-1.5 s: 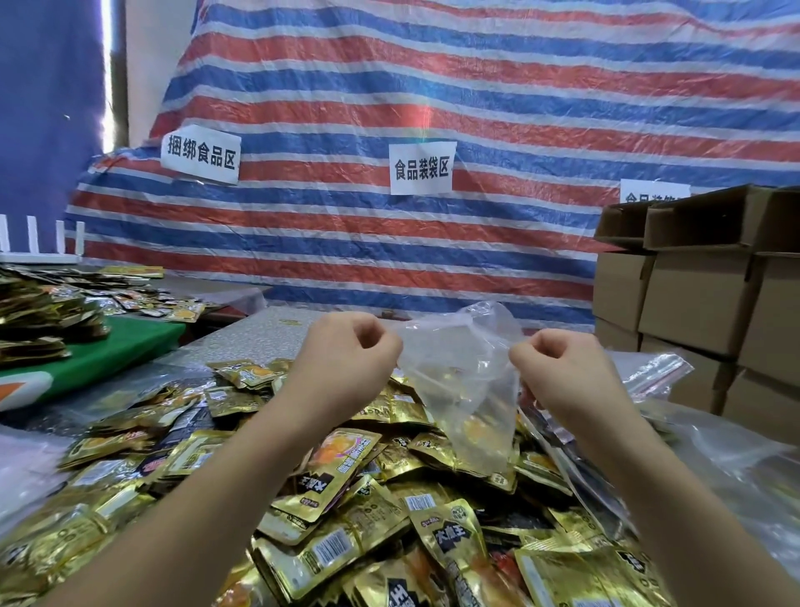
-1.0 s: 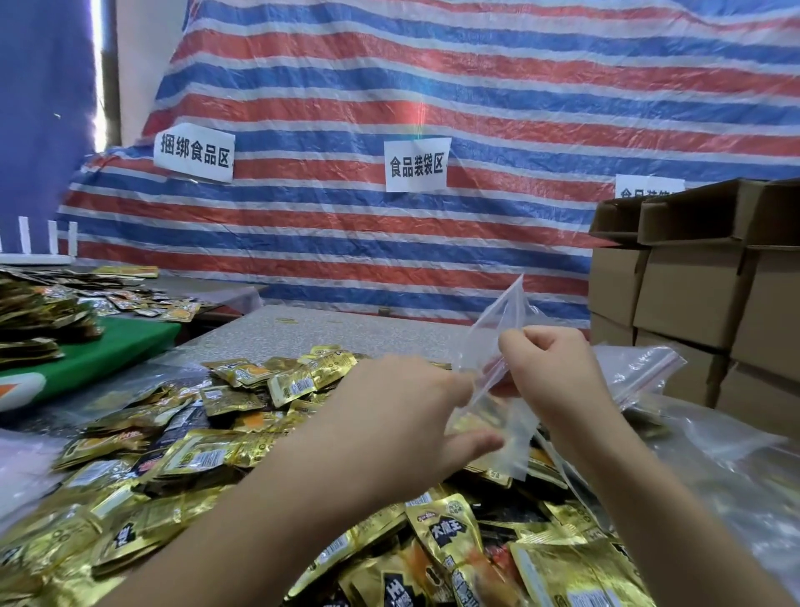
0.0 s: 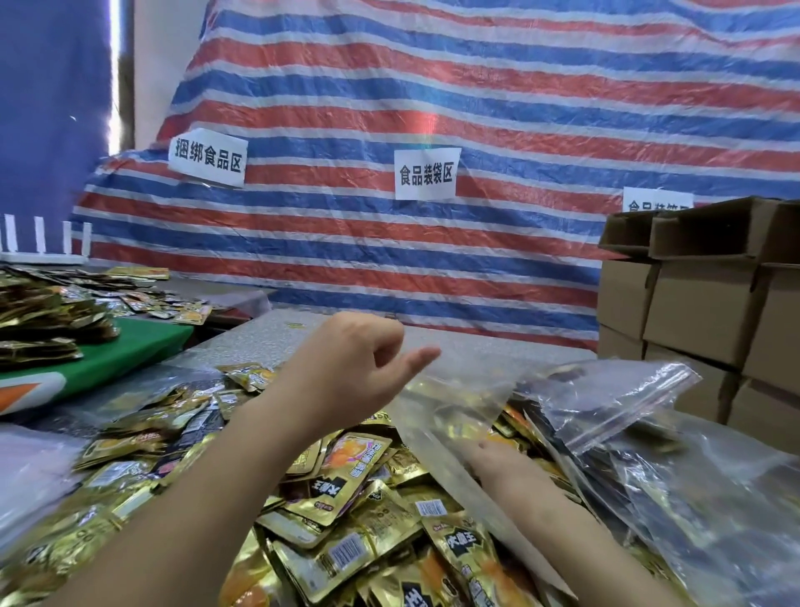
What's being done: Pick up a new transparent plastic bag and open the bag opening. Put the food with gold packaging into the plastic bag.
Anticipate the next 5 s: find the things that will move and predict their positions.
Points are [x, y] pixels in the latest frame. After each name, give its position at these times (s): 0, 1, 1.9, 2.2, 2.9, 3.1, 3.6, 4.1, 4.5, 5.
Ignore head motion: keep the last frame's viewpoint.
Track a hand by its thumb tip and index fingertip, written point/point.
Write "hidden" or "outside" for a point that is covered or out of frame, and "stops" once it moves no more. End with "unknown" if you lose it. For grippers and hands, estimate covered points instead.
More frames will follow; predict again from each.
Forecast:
transparent zip bag: [462, 438] [475, 476] [485, 494] [474, 479] [453, 451] [449, 447] [438, 466] [424, 462] [415, 465] [402, 473]
gold snack packet bundle: hidden [522, 311] [488, 406] [461, 422] [442, 563] [429, 552] [416, 578] [404, 576] [388, 576] [380, 578]
gold snack packet bundle: [338, 478] [338, 478] [338, 478] [338, 478] [338, 478] [338, 478] [338, 478] [338, 478] [338, 478] [427, 419]
left hand: [441, 353]/[378, 373] [417, 410]/[398, 389] [449, 371]/[437, 380] [433, 335]/[429, 346] [421, 279]/[416, 301] [411, 269]/[410, 298] [391, 267]/[389, 335] [393, 270]/[392, 335] [397, 273]/[396, 339] [396, 276]/[387, 340]
right hand: [459, 472]/[441, 437] [551, 312]/[523, 295] [497, 406]/[480, 402] [489, 349]/[478, 378] [507, 323]/[501, 326] [505, 319]/[505, 324] [510, 341]/[491, 371] [377, 454]/[383, 469] [345, 458]/[354, 482] [442, 383]/[439, 398]

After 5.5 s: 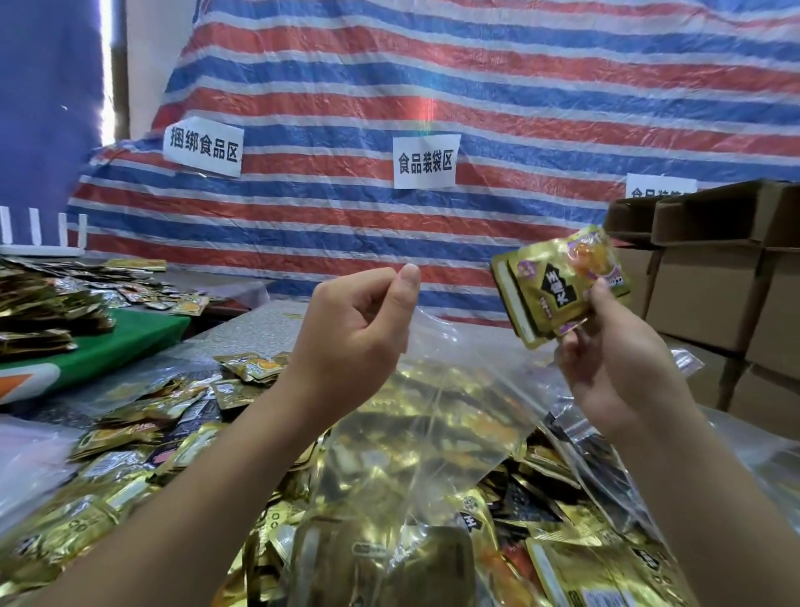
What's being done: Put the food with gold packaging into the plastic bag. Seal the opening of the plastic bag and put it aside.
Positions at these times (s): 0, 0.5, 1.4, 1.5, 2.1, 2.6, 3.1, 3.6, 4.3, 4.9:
transparent zip bag: [412, 457] [413, 455] [404, 467] [404, 465] [422, 456] [423, 472] [422, 458] [449, 428] [456, 466] [455, 470]
gold snack packet bundle: [381, 566] [384, 563] [380, 569] [381, 566] [389, 555] [391, 559] [390, 564] [418, 530] [402, 554] [403, 559]
gold snack packet bundle: [559, 284] [559, 259] [472, 375] [475, 376] [493, 354] [497, 395] [432, 468] [462, 454] [470, 483] [470, 494]
left hand: [408, 267]/[401, 337] [405, 269]/[398, 339] [415, 274]/[400, 338] [418, 271]/[392, 337] [418, 288]/[432, 329] [429, 299]/[462, 328] [422, 281]/[445, 306] [408, 249]/[433, 292] [472, 305]/[464, 330] [460, 323]/[470, 342]
right hand: [588, 278]/[560, 288] [593, 258]/[578, 267] [486, 342]/[454, 326] [486, 343]/[452, 329] [504, 319]/[486, 326] [496, 353]/[481, 372] [494, 310]/[482, 365] [495, 319]/[516, 319] [469, 333]/[476, 351] [463, 340]/[470, 361]

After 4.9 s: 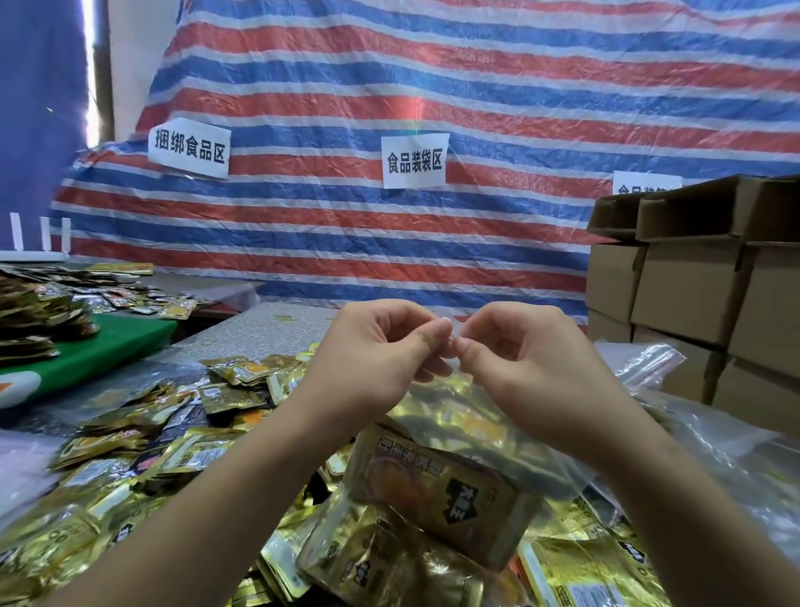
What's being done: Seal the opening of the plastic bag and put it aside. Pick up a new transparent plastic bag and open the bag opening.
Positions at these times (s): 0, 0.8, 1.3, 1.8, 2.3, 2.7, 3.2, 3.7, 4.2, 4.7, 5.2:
transparent zip bag: [438, 469] [432, 463] [421, 408] [425, 387] [417, 402] [428, 486] [602, 319] [618, 399] stops
gold snack packet bundle: [388, 561] [392, 562] [366, 546] [346, 510] [353, 520] [378, 532] [572, 306] hidden hidden hidden hidden
gold snack packet bundle: [444, 494] [446, 497] [406, 458] [388, 426] [401, 447] [429, 484] [566, 280] hidden hidden hidden hidden
left hand: [443, 322]/[454, 340] [449, 327]/[455, 342] [385, 247]/[397, 268] [333, 216]/[352, 241] [374, 245]/[384, 269] [437, 324]/[442, 348] [407, 292]/[418, 300] [421, 317]/[434, 341] [373, 340]/[376, 347] [71, 429]/[56, 446] [37, 462]/outside
right hand: [447, 338]/[454, 360] [451, 338]/[451, 352] [472, 313]/[477, 336] [501, 307]/[510, 330] [458, 349]/[450, 304] [408, 451]/[442, 458] [583, 324]/[568, 330] [556, 340]/[544, 341] [450, 356]/[445, 377] [435, 351]/[440, 401] [422, 364]/[428, 402]

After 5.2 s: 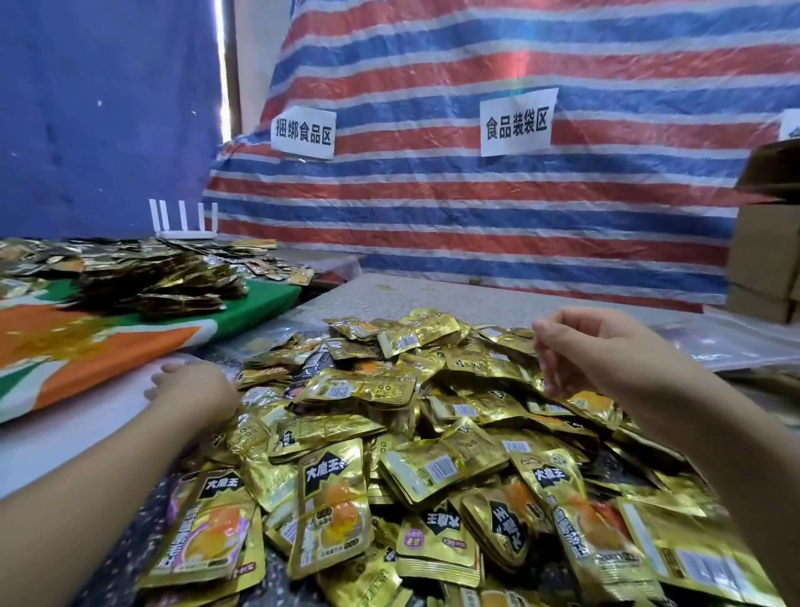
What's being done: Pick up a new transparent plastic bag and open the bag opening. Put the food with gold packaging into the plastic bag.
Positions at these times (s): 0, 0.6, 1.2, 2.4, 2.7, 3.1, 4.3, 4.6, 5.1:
transparent zip bag with red line: [94, 419] [215, 388] [564, 383] [586, 377] [581, 378] [586, 382] [542, 367] [500, 374] [467, 387]
left hand: [224, 384]/[183, 376] [266, 330]/[272, 312] [549, 398]/[559, 336] [543, 387]/[508, 395] [524, 387]/[501, 405] [516, 374]/[526, 397] [467, 352]/[480, 367] [420, 300]/[415, 340] [365, 282]/[376, 332]
right hand: [529, 324]/[534, 359] [526, 323]/[527, 357] [550, 344]/[535, 360] [512, 371]/[505, 378] [507, 374]/[505, 384] [507, 365]/[510, 378] [590, 285]/[565, 352] [575, 435]/[598, 457] [542, 497]/[568, 483]

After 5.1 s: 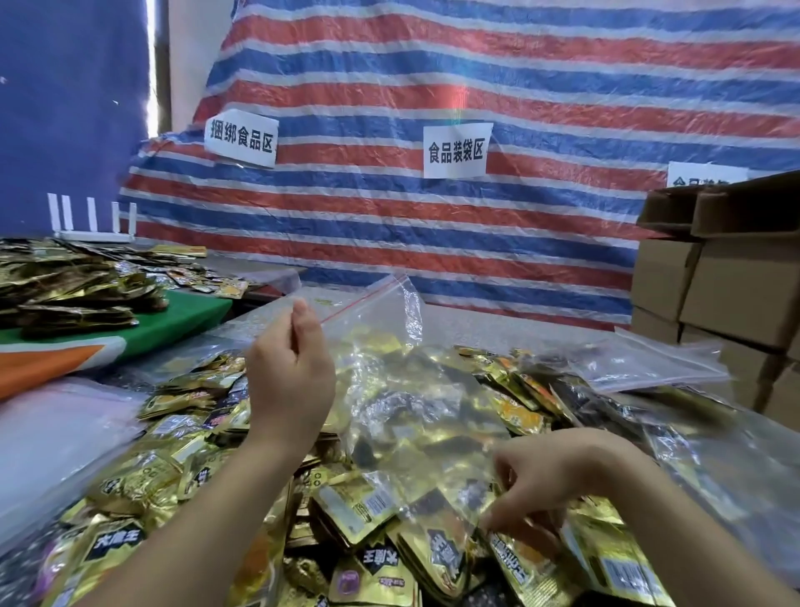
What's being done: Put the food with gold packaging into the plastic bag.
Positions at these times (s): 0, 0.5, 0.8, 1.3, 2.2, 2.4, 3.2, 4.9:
transparent zip bag with red line: [406, 413] [413, 418] [441, 475] [467, 493] [448, 494] [450, 497] [454, 486] [434, 470]
gold snack packet bundle: [525, 551] [532, 380] [581, 272] [524, 286] [491, 347] [480, 381] [509, 377] [421, 565]
left hand: [301, 300]/[312, 354] [299, 292]/[321, 352] [378, 309]/[369, 375] [440, 359]/[410, 432] [401, 336]/[392, 399] [394, 333]/[388, 392] [419, 347]/[447, 363] [357, 310]/[387, 343]
right hand: [478, 519]/[503, 501] [521, 370]/[534, 369] [589, 265]/[578, 270] [524, 294]/[521, 271] [492, 357]/[468, 319] [478, 382]/[450, 358] [495, 373]/[485, 372] [381, 432]/[386, 433]

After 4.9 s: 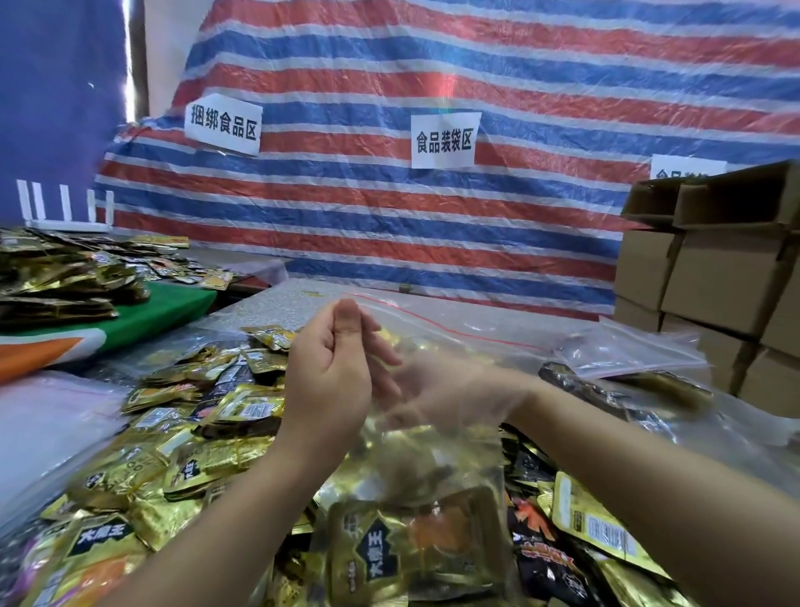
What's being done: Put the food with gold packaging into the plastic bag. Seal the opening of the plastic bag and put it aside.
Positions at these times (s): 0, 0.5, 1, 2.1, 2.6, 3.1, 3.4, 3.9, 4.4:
transparent zip bag with red line: [425, 457] [410, 463] [421, 452] [424, 449] [427, 459] [432, 461] [423, 455] [463, 395] [483, 384]
gold snack packet bundle: [415, 548] [396, 550] [398, 547] [396, 524] [404, 528] [410, 536] [414, 541] hidden hidden
gold snack packet bundle: [362, 473] [408, 389] [442, 328] [489, 317] [498, 375] [476, 443] [460, 459] [523, 420] [539, 365]
left hand: [347, 298]/[378, 331] [357, 304]/[383, 342] [368, 312]/[389, 341] [381, 314]/[409, 343] [404, 325]/[437, 356] [402, 321]/[429, 360] [380, 314]/[412, 340] [454, 250]/[471, 294] [495, 257]/[500, 301]

